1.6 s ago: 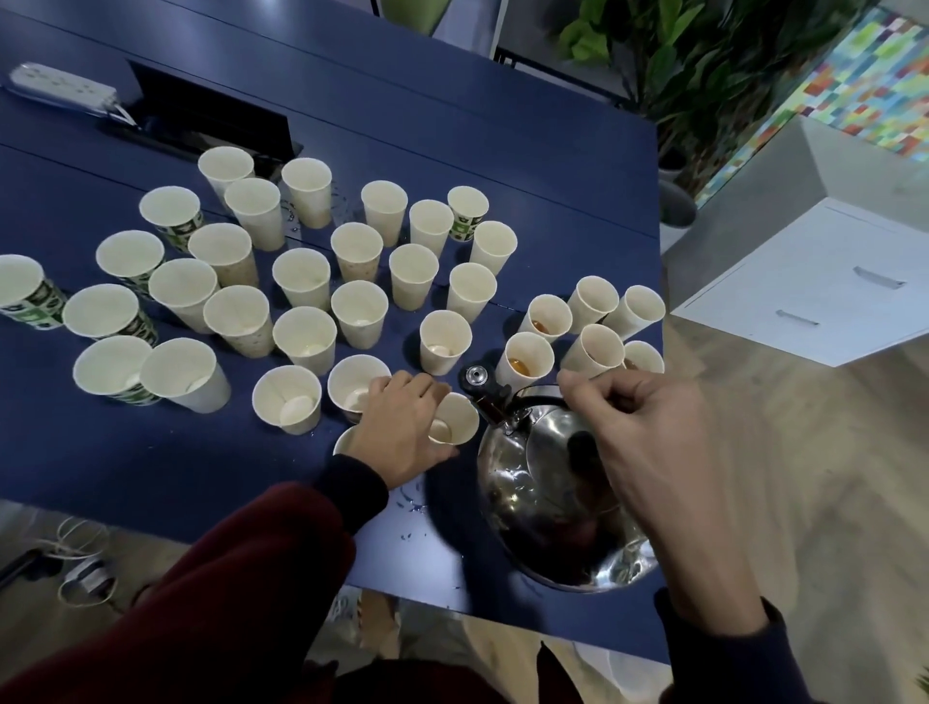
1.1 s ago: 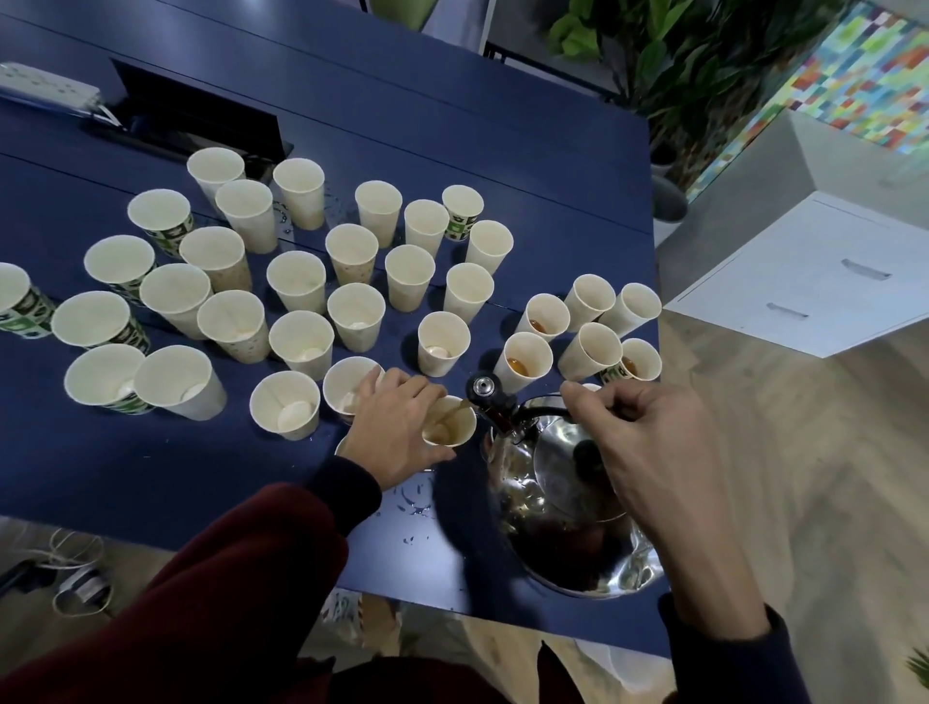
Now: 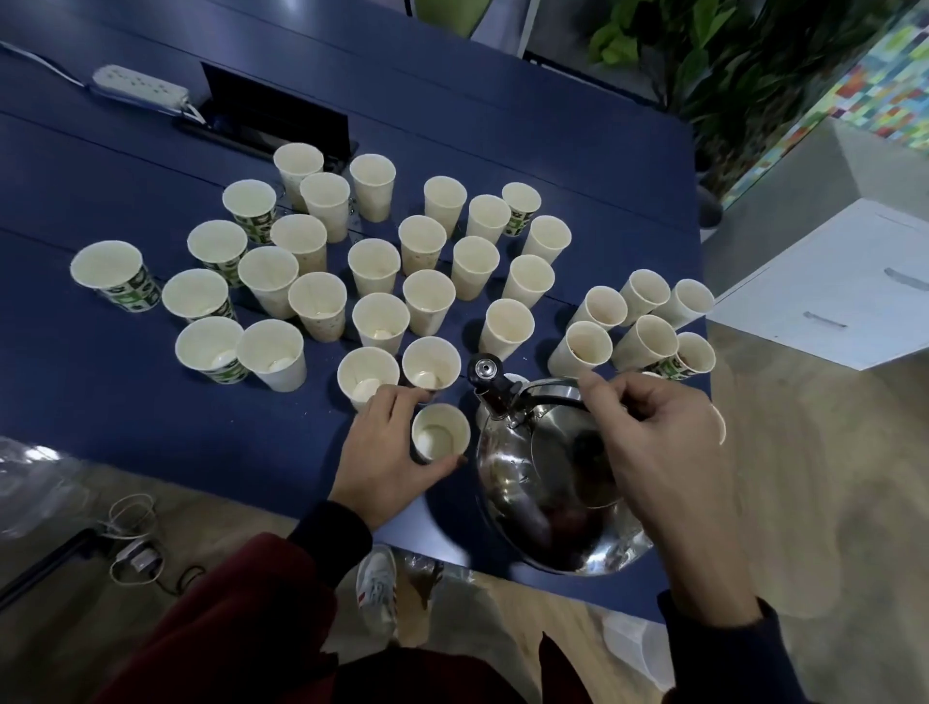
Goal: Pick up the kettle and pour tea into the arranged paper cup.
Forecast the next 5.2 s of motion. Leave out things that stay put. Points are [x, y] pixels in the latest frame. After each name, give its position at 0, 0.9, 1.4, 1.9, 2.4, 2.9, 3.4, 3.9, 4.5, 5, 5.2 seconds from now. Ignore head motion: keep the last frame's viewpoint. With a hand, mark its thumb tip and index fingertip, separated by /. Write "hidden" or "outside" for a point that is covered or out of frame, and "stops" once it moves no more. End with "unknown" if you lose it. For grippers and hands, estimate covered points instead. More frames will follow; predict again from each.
stainless steel kettle: [560, 479] [568, 543] [581, 552] [566, 514] [624, 401] [649, 344] [656, 350] [662, 354] [663, 347] [651, 325] [659, 291]
left hand: [458, 456]/[432, 400] [457, 469]/[439, 416] [460, 468]/[441, 418] [455, 430]/[441, 390] [502, 344]/[490, 312] [526, 345]/[501, 306] [528, 356]/[506, 307] [533, 345]/[517, 307] [532, 346]/[517, 307] [543, 312]/[519, 275] [543, 283]/[523, 250]
right hand: [587, 371]/[605, 434] [553, 430]/[573, 484] [564, 431]/[586, 491] [594, 403]/[613, 465] [683, 279]/[675, 349] [656, 249]/[671, 297] [644, 260]/[655, 299] [644, 265]/[656, 302] [643, 260]/[653, 294] [675, 229]/[680, 272] [680, 202]/[698, 243]

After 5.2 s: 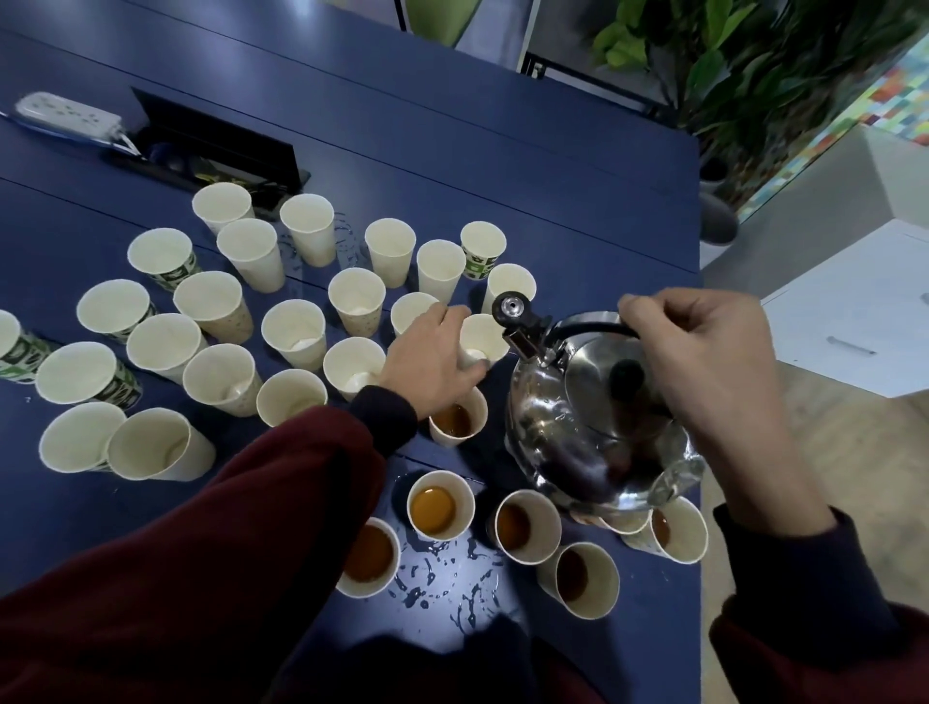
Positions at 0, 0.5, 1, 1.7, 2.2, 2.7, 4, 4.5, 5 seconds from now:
stainless steel kettle: [599, 415] [623, 357] [623, 356] [633, 336] [656, 292] [652, 296] [671, 307] [682, 307] [673, 310]
green patterned paper cup: [482, 247] [482, 247] [482, 247] [482, 247] [482, 247] [482, 247] [482, 247] [482, 247] [516, 251]
white paper cup: [509, 286] [509, 286] [509, 286] [509, 286] [515, 286] [521, 297] [546, 310] [542, 323] [542, 323]
left hand: [488, 359]/[467, 315] [500, 350]/[472, 320] [499, 355]/[471, 324] [508, 327]/[470, 302] [529, 306]/[497, 266] [530, 312]/[506, 276] [555, 326]/[532, 292] [507, 275]/[486, 219] [524, 273]/[507, 230]
right hand: [629, 299]/[652, 355] [612, 246]/[634, 295] [598, 248]/[618, 291] [657, 216]/[676, 274] [659, 184]/[671, 233] [647, 194]/[651, 236] [699, 203]/[714, 253] [708, 205]/[727, 258] [693, 206]/[700, 257]

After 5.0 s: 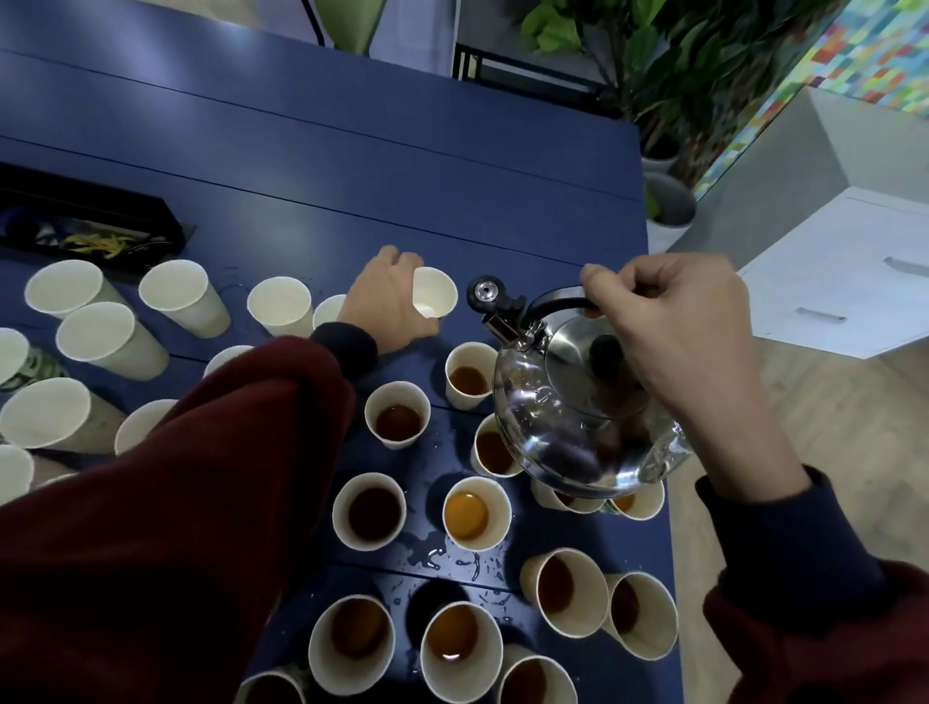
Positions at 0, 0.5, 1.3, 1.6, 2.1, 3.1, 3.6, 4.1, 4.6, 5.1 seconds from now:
stainless steel kettle: [588, 395] [580, 421] [580, 440] [565, 425] [570, 422] outside outside outside outside outside
green patterned paper cup: [431, 295] [445, 345] [438, 355] [437, 349] [433, 327] [424, 348] stops
left hand: [440, 324]/[415, 274] [456, 378]/[435, 315] [451, 386]/[430, 318] [457, 375]/[426, 313] [449, 346]/[414, 308] [163, 591]/[145, 559] [229, 657]/[206, 562] [234, 649]/[208, 570] [206, 664]/[164, 571] [149, 688]/[116, 616]
right hand: [595, 262]/[614, 322] [554, 267]/[573, 322] [542, 273]/[572, 342] [564, 250]/[613, 333] [576, 258]/[619, 342] [287, 571]/[361, 619] outside outside outside outside

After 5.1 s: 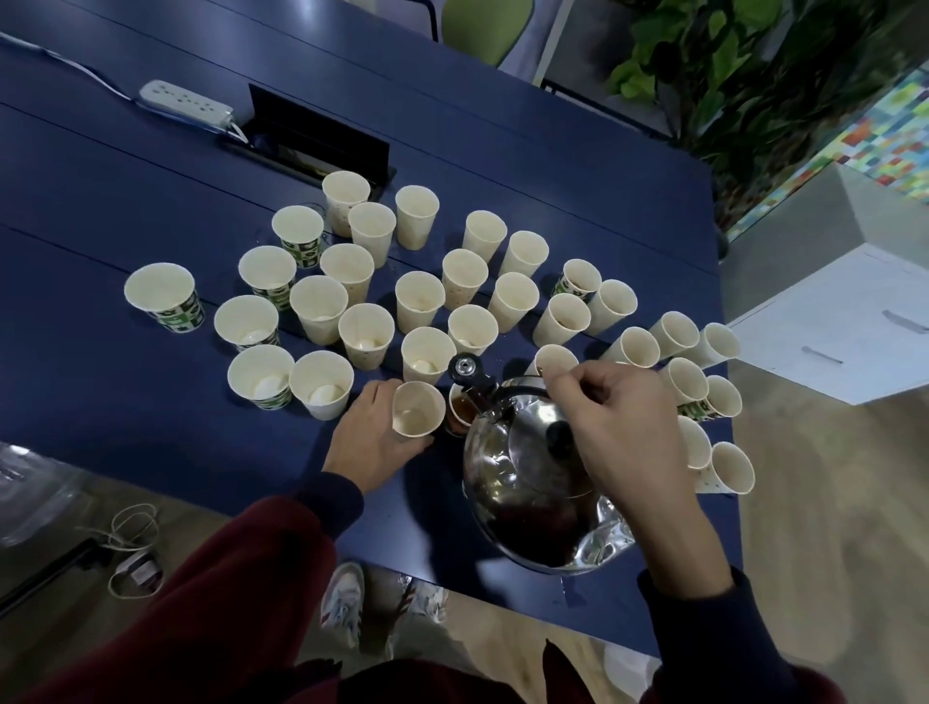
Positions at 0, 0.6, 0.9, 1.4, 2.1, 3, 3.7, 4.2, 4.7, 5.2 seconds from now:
stainless steel kettle: [546, 476] [519, 496] [520, 499] [506, 488] [388, 409] [374, 263] [329, 231] [303, 254] [269, 252] [274, 269]
white paper cup: [417, 411] [414, 421] [412, 422] [403, 426] hidden [400, 428] stops
white paper cup: [427, 356] [427, 356] [427, 356] [427, 356] hidden [435, 355] [454, 321] [444, 328] [428, 327] [432, 331]
left hand: [431, 440]/[406, 395] [428, 444]/[405, 401] [428, 445]/[404, 402] [428, 452]/[390, 387] [445, 298]/[446, 326] [382, 140]/[374, 180] [390, 119]/[366, 151] [403, 166]/[372, 183] [398, 186]/[366, 200] [402, 200]/[368, 212]
right hand: [551, 365]/[573, 421] [498, 376]/[511, 425] [498, 379]/[517, 432] [522, 366]/[539, 430] [431, 318]/[396, 316] [407, 374]/[444, 339] [418, 327]/[457, 292] [412, 340]/[451, 299] [397, 340]/[431, 299] [397, 337]/[437, 301]

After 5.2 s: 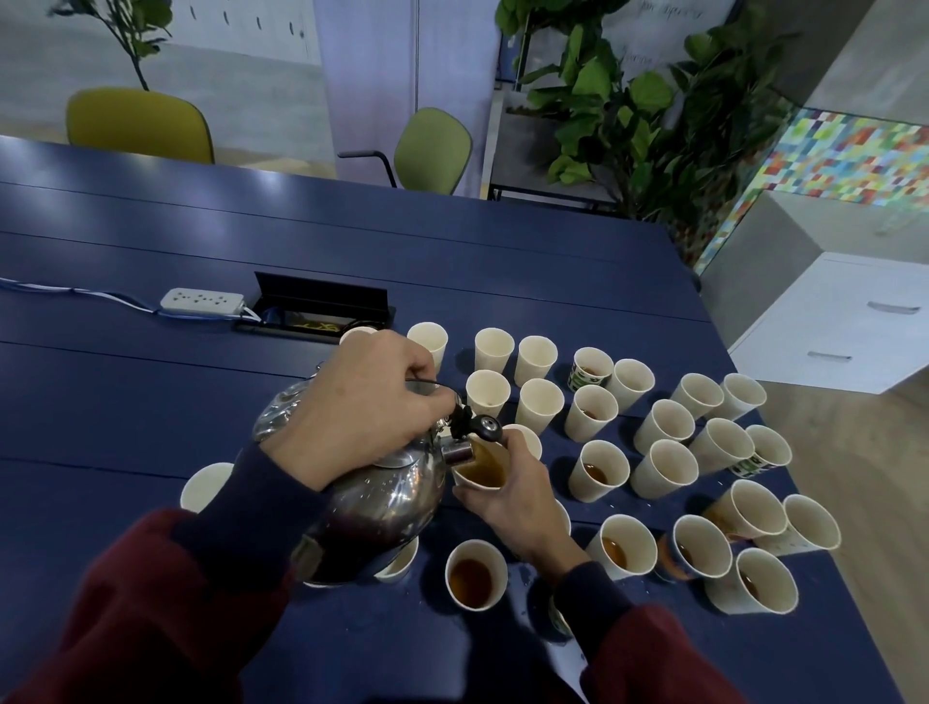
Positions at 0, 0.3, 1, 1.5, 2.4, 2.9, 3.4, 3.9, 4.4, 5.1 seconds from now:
stainless steel kettle: [354, 482] [367, 490] [358, 470] [363, 447] [442, 428] [471, 438] [475, 424] [477, 420] [483, 388] [480, 370]
white paper cup: [480, 466] [482, 475] [470, 500] [488, 501] stops
white paper cup: [524, 441] [524, 441] [524, 441] [510, 448] [530, 421] [543, 426] [537, 431] [527, 452] stops
left hand: [451, 386]/[424, 403] [434, 376]/[412, 398] [414, 354]/[396, 377] [426, 336]/[407, 357] [511, 345]/[489, 362] [530, 354]/[514, 371] [536, 349]/[519, 363] [511, 332]/[493, 349] [529, 312]/[511, 327] [537, 311]/[520, 319]
right hand: [455, 488]/[482, 440] [454, 491]/[484, 453] [461, 519]/[475, 484] [490, 445]/[528, 416] [505, 429]/[525, 386] [527, 438]/[538, 392] [525, 446]/[537, 402] [519, 471]/[530, 420] [530, 411]/[553, 379] [526, 410]/[547, 371]

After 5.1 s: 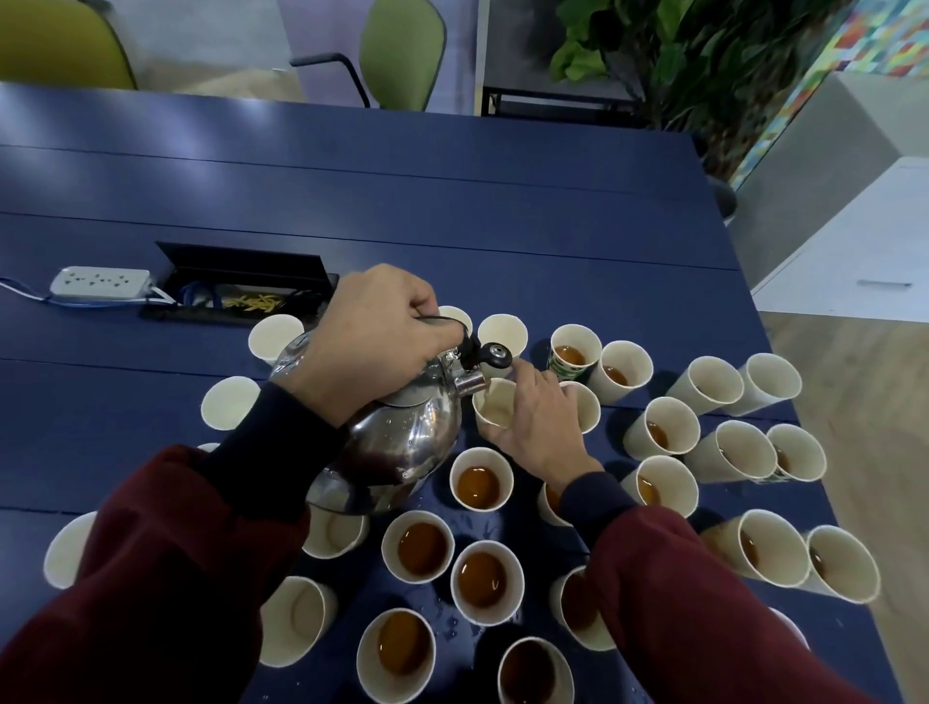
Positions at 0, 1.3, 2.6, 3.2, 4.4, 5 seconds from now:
stainless steel kettle: [372, 418] [387, 380] [401, 348] [406, 346] [321, 356] [333, 344]
left hand: [459, 322]/[434, 335] [422, 264]/[403, 289] [474, 250]/[447, 266] [478, 245]/[452, 264] [376, 247]/[351, 265] [388, 236]/[366, 253]
right hand: [480, 420]/[508, 366] [497, 359]/[528, 304] [489, 368]/[509, 321] [487, 367]/[510, 318] [437, 346]/[460, 310] [434, 343]/[458, 316]

